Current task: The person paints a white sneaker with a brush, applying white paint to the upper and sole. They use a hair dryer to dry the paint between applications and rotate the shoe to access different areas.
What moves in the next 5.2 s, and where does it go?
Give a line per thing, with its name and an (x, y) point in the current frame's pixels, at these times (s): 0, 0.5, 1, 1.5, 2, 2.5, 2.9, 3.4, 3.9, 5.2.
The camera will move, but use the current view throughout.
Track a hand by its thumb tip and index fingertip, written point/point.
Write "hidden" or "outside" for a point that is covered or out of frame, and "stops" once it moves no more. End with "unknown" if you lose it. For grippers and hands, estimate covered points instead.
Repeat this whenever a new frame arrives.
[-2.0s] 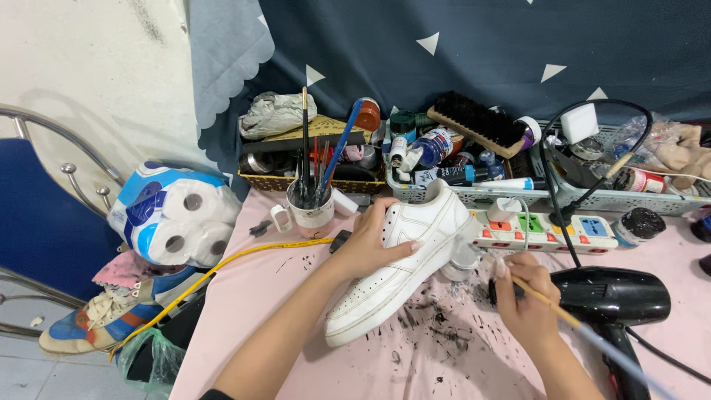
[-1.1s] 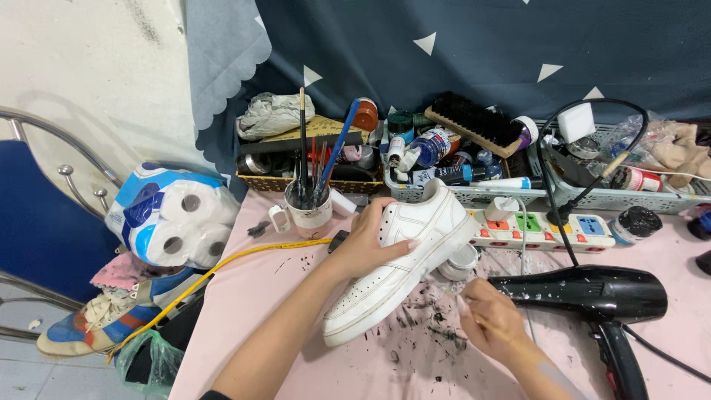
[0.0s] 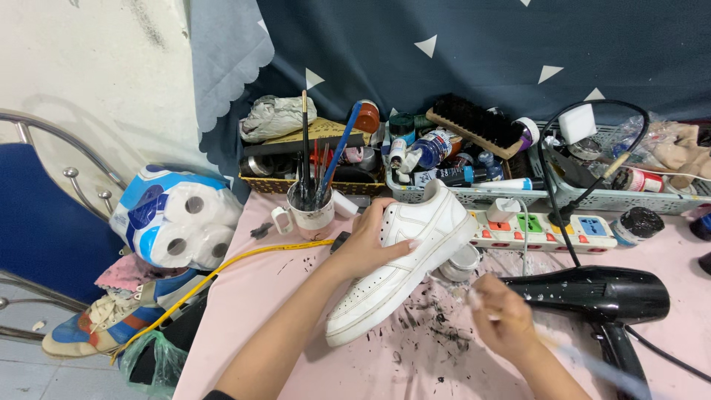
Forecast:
wooden paintbrush with blue end: (550, 342) (512, 352) (521, 357) (526, 339) outside (484, 395) stops
black hair dryer: (600, 297) (600, 297) (600, 297) (600, 297) (600, 297) (600, 297) (598, 298) (563, 295) (555, 295) (553, 296)
left hand: (415, 247)/(395, 201) (415, 248)/(394, 201) (416, 247)/(395, 200) (416, 247)/(395, 202) (414, 249)/(393, 202) (412, 244)/(388, 201) (413, 243)/(391, 204) (411, 249)/(388, 206) (413, 249)/(389, 204) (397, 233)/(386, 205)
right hand: (470, 297)/(485, 301) (455, 314)/(469, 320) (456, 309)/(472, 311) (481, 285)/(494, 282) (424, 366)/(434, 373) (524, 336)/(523, 315) (596, 346)/(611, 351) (572, 363)/(595, 335) (565, 355)/(587, 342) (561, 351)/(578, 331)

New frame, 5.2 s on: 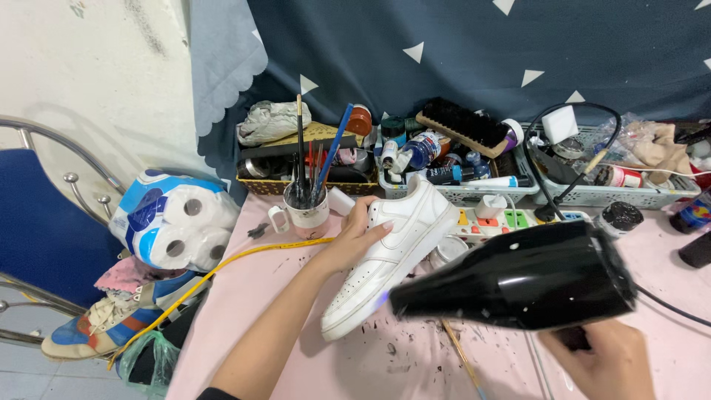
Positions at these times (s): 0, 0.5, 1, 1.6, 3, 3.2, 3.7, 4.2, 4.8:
black hair dryer: (535, 278) (563, 265) (566, 278) (558, 290) (553, 272) (578, 265) (551, 264) (548, 272) (560, 272)
right hand: (545, 329)/(560, 310) (563, 315)/(584, 305) (561, 324)/(580, 313) (578, 326)/(602, 291) (549, 323)/(566, 307) (572, 322)/(587, 294) (561, 315)/(578, 295) (548, 323)/(561, 299) (557, 326)/(570, 302)

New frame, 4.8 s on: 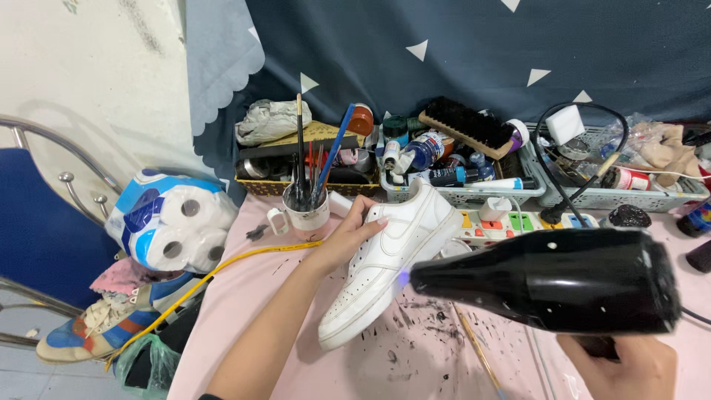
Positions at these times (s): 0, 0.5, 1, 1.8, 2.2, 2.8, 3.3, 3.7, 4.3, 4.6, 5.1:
black hair dryer: (569, 281) (578, 284) (608, 268) (606, 274) (615, 265) (618, 252) (596, 260) (580, 262) (552, 272) (540, 275) (529, 308)
right hand: (565, 336)/(579, 313) (569, 342)/(582, 317) (599, 316)/(624, 290) (599, 318)/(620, 290) (602, 314)/(620, 295) (608, 304)/(629, 292) (591, 313)/(612, 295) (572, 316)/(590, 297) (549, 325)/(564, 302) (552, 331)/(553, 302) (576, 347)/(570, 318)

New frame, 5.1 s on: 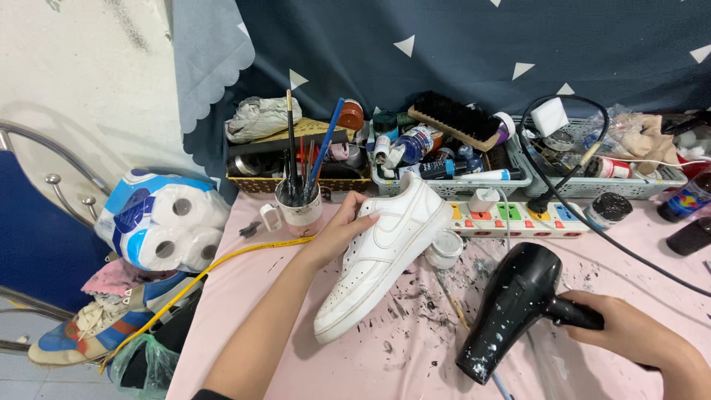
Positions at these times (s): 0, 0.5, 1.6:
wooden paintbrush with blue end: (462, 320) (464, 308) (495, 254)
black hair dryer: (520, 296) (538, 293) (538, 293)
right hand: (565, 332)/(559, 304) (484, 329)/(481, 322) (518, 230)/(529, 204)

